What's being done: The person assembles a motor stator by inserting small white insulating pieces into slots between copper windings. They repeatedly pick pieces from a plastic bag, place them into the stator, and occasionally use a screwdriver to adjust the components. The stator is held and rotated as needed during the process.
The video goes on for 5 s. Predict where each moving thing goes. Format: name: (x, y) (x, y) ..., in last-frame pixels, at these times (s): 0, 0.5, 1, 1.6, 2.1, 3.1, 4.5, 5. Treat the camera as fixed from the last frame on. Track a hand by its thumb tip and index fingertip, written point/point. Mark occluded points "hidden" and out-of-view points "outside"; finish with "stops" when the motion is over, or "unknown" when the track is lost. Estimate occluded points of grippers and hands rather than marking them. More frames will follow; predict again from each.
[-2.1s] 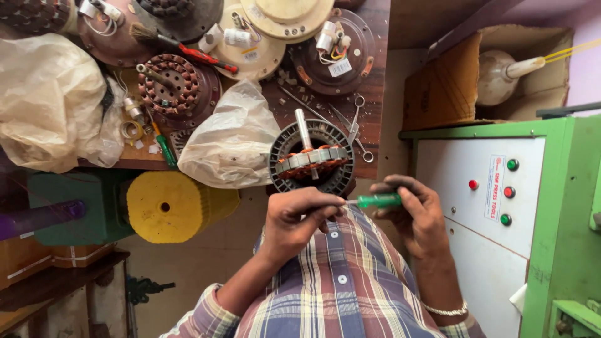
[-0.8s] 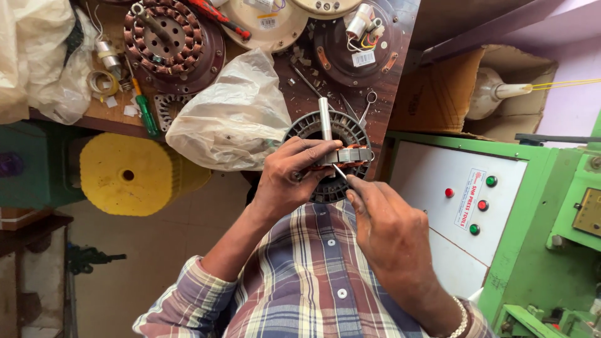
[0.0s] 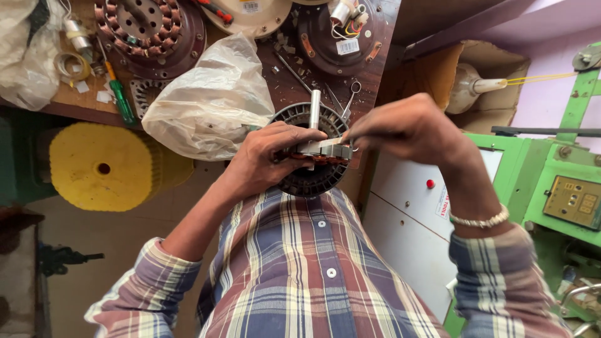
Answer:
green-handled screwdriver: (338, 141) (389, 128) (390, 144) (380, 165) (379, 168) (328, 79) stops
copper-wound stator with shiny shaft: (317, 150) (313, 150) (313, 143) (311, 141) (308, 138) (311, 143) (323, 136) (319, 141)
left hand: (309, 167)/(321, 133) (299, 158)/(308, 134) (300, 155)/(307, 129) (307, 155)/(302, 129) (300, 156)/(295, 117) (307, 162)/(308, 128) (323, 145)/(323, 121) (327, 160)/(333, 123)
right hand: (365, 144)/(356, 134) (408, 116)/(388, 114) (407, 131)/(390, 131) (392, 152)/(379, 152) (392, 156)/(380, 157) (371, 107)/(373, 88) (342, 158)/(345, 139) (335, 161)/(341, 143)

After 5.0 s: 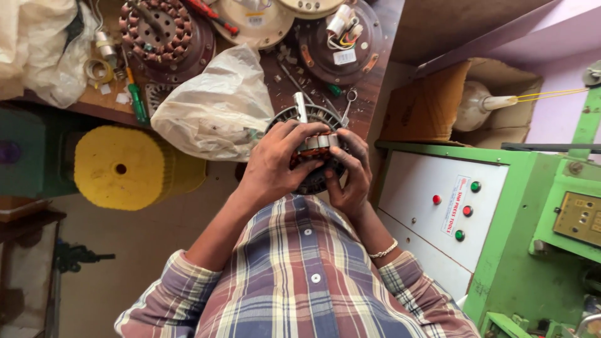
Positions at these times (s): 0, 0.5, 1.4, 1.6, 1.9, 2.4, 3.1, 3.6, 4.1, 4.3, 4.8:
copper-wound stator with shiny shaft: (313, 145) (309, 146) (294, 147) (292, 144) (279, 141) (301, 146) stops
small white insulating piece: hidden hidden hidden hidden hidden hidden (241, 160) (274, 196) (282, 202) (285, 202) (288, 190)
left hand: (319, 163)/(324, 127) (315, 160)/(323, 131) (287, 160)/(299, 154) (287, 157)/(300, 152) (246, 162)/(243, 145) (208, 128)/(211, 117) (234, 162)/(235, 161) (269, 199)/(272, 190) (277, 207)/(281, 198) (281, 204)/(285, 199) (287, 200)/(284, 191)
right hand: (328, 165)/(333, 147) (330, 158)/(326, 155) (316, 145)/(322, 148) (316, 143)/(323, 147) (317, 145)/(317, 138) (391, 170)/(384, 165) (346, 207)/(333, 199) (281, 203)/(280, 190) (287, 215)/(289, 206) (289, 211)/(290, 201) (291, 186)/(294, 183)

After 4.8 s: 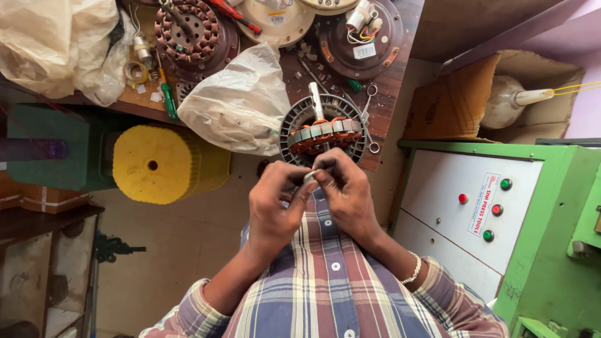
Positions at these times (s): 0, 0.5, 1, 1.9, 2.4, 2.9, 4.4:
small white insulating piece: (311, 177) (318, 180) (310, 189) (313, 188) (318, 186) (327, 201) (360, 141)
left hand: (310, 186)/(307, 177) (311, 184)/(310, 175) (306, 190)/(311, 187) (307, 190)/(304, 184) (313, 191)/(313, 180) (324, 211)/(319, 197) (336, 153)/(341, 111)
right hand: (314, 173)/(316, 171) (324, 177)/(323, 170) (314, 188)/(318, 185) (314, 188)/(318, 180) (320, 193)/(324, 186) (332, 200)/(333, 199) (367, 139)/(376, 140)

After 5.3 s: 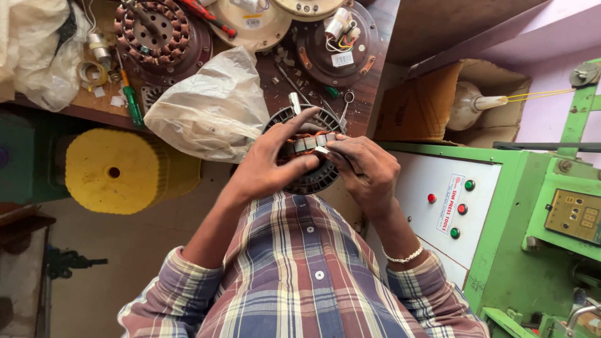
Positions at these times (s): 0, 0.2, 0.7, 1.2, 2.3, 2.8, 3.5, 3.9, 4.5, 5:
copper-wound stator with shiny shaft: (307, 145) (307, 146) (313, 148) (309, 147) (295, 171) (295, 177) (307, 162) (305, 133) stops
black slotted cylindrical stand: (303, 151) (303, 151) (303, 151) (303, 151) (303, 151) (303, 151) (303, 151) (308, 140) (304, 134) (304, 134)
translucent plastic bag of insulating pieces: (210, 110) (210, 110) (210, 110) (210, 110) (210, 110) (210, 110) (210, 110) (210, 110) (217, 111) (220, 122)
left hand: (314, 161)/(316, 116) (315, 156)/(319, 129) (314, 160)/(322, 130) (312, 158)/(318, 131) (303, 183)/(284, 161) (308, 196)/(289, 174) (315, 175)/(300, 154) (307, 143)/(295, 122) (218, 143)/(207, 130) (210, 147)/(201, 137)
right hand: (326, 152)/(331, 144) (324, 156)/(328, 149) (327, 163)/(331, 153) (326, 165)/(324, 153) (307, 185)/(309, 152) (307, 199)/(310, 167) (340, 173)/(354, 144) (335, 149)/(337, 127) (358, 167)/(351, 162) (373, 158)/(366, 154)

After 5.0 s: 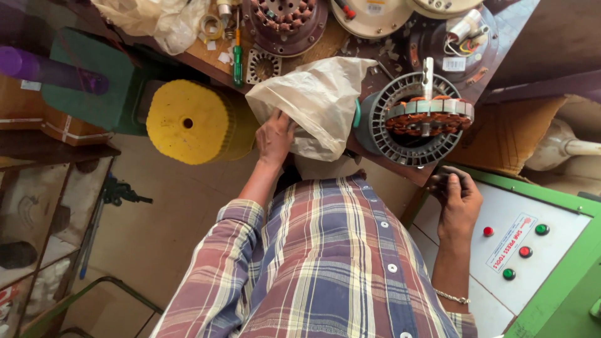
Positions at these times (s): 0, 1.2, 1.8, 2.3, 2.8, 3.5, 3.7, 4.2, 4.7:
translucent plastic bag of insulating pieces: (308, 105) (325, 64) (311, 91) (303, 94) (316, 91) (309, 82) (307, 83) (321, 82) (321, 82)
small white insulating piece: hidden hidden hidden hidden hidden hidden hidden (316, 114) (367, 176)
left hand: (295, 124)/(290, 113) (330, 72)/(326, 67) (331, 81)/(321, 79) (308, 106)/(308, 97) (345, 76)/(346, 71) (317, 108)/(308, 96) (313, 100)/(310, 93) (313, 112)/(317, 110) (361, 174)/(361, 174)
right hand: (453, 175)/(445, 169) (460, 184)/(453, 178) (458, 180)/(452, 174) (455, 185)/(448, 178) (447, 185)/(441, 179) (447, 193)/(441, 186) (451, 193)/(444, 186) (451, 192)/(443, 187) (374, 181)/(375, 167)

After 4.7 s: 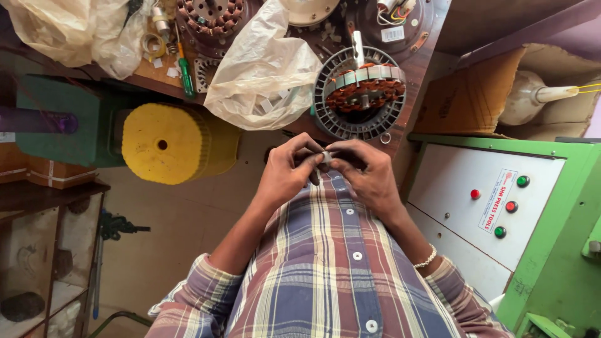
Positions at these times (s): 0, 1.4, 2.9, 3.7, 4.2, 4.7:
small white insulating piece: (326, 157) (333, 157) (333, 155) (353, 143) (365, 136) (376, 139)
left hand: (321, 157)/(321, 156) (326, 159)/(326, 153) (328, 156)/(326, 152) (340, 146)/(341, 136) (369, 142)/(370, 125) (373, 147)/(378, 131)
right hand: (333, 161)/(332, 147) (338, 158)/(339, 147) (328, 160)/(341, 153) (346, 143)/(348, 139) (365, 144)/(367, 135) (386, 136)/(377, 143)

